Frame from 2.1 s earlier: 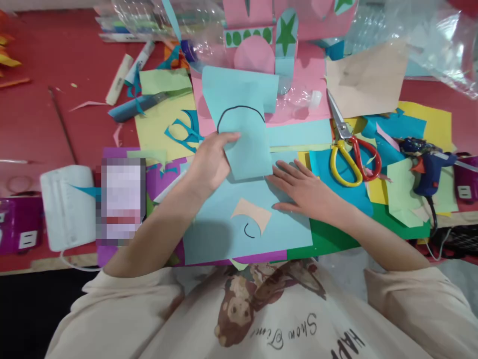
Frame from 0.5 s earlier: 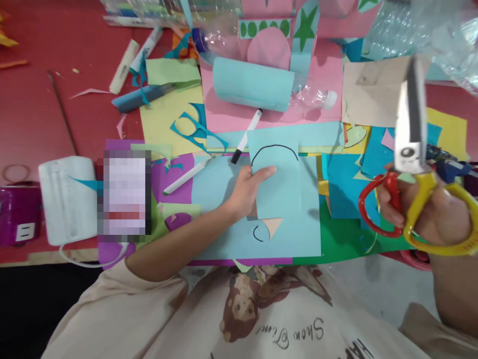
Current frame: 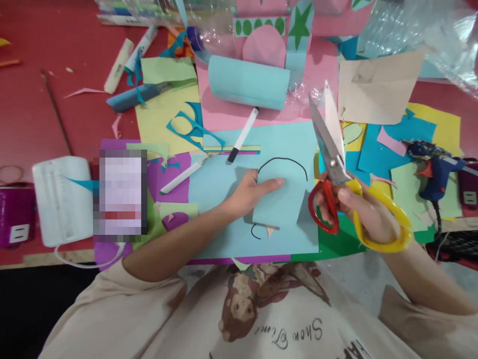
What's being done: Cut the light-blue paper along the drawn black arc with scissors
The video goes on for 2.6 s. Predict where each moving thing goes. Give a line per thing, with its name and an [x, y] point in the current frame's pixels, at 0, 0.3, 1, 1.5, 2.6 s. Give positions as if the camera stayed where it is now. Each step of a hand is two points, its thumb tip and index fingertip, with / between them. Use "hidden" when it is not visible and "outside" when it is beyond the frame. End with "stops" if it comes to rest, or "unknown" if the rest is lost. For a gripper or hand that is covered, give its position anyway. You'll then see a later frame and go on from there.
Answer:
light-blue paper with black arc: [282, 183] [282, 180] [289, 166] [278, 168] [255, 154]
scissors with red and yellow handles: [338, 172] [331, 124] [339, 109] [323, 122] [356, 105]
left hand: [283, 180]/[271, 181] [288, 181]/[284, 179] [277, 174]/[279, 181] [280, 174]/[287, 174] [255, 152]/[248, 155]
right hand: [334, 189]/[323, 186] [302, 155]/[309, 133] [312, 141]/[316, 119] [311, 135]/[303, 133] [372, 103]/[335, 115]

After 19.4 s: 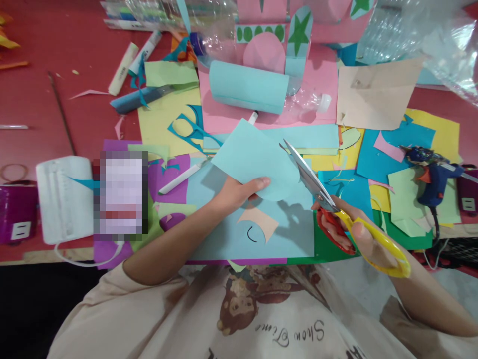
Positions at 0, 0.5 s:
left hand: [269, 180]/[253, 192] [268, 176]/[257, 182]

